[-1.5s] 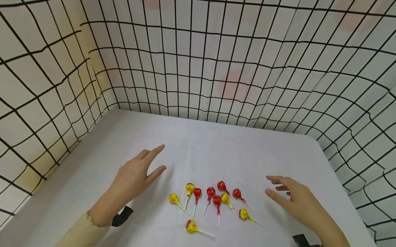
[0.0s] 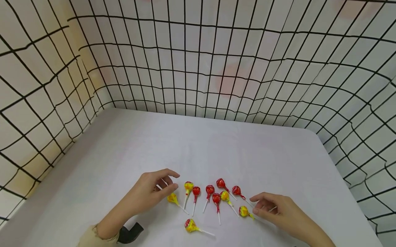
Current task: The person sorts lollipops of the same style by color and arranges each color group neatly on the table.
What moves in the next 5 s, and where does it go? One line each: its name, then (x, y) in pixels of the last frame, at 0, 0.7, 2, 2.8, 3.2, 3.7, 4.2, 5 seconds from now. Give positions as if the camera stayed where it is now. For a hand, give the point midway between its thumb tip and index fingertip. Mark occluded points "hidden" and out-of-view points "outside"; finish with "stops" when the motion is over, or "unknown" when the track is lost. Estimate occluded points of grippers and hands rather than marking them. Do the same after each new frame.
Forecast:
yellow lollipop: (246, 213) (246, 213) (244, 213) (243, 214) (244, 211) (249, 192) (253, 173) (248, 154)
left hand: (182, 183) (181, 185) (177, 197) stops
right hand: (253, 207) (247, 212) (245, 213) (245, 215) (246, 211) (251, 193) (255, 172) (250, 154)

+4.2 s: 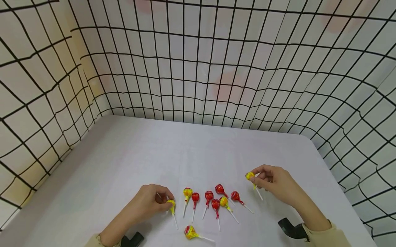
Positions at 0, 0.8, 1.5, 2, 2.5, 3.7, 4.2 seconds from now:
yellow lollipop: (251, 178) (246, 159) (238, 157) stops
right hand: (253, 177) (248, 160) (242, 155) (241, 156) (241, 156) (242, 156) (246, 156)

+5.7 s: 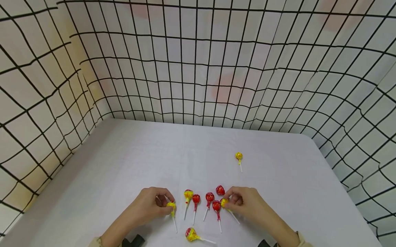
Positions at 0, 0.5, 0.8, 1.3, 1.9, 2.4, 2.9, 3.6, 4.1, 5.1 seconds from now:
yellow lollipop: (173, 207) (173, 208) (173, 207) (172, 207) (170, 193) (175, 176) (187, 162) (206, 153) (218, 152) (229, 158)
left hand: (177, 207) (177, 208) (176, 207) (176, 207) (174, 193) (179, 175) (190, 160) (209, 151) (222, 149) (231, 155)

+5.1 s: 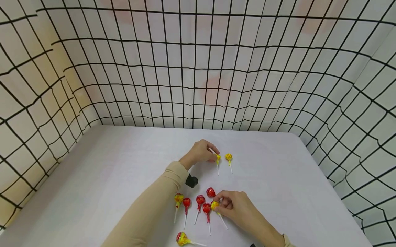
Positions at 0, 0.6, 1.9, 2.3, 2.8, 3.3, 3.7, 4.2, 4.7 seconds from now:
left hand: (220, 156) (220, 158) (214, 155) (210, 160) (201, 174) (186, 189) (184, 196) (184, 199) (182, 200)

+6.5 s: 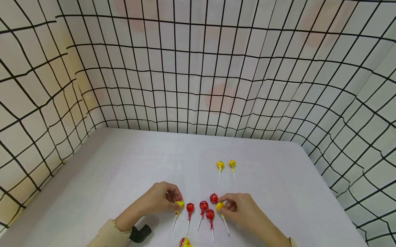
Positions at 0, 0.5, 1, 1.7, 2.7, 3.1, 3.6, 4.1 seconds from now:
yellow lollipop: (220, 207) (219, 193) (218, 179) (211, 167) (201, 164) stops
right hand: (220, 208) (222, 194) (220, 179) (213, 167) (204, 164) stops

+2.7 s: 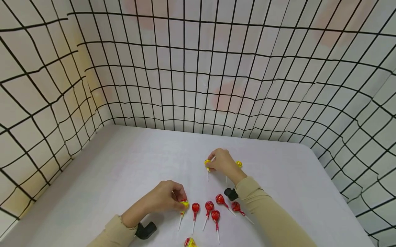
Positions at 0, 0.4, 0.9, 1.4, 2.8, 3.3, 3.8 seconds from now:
right hand: (210, 164) (210, 164) (211, 163) (212, 162) (207, 198) (199, 232) (197, 243)

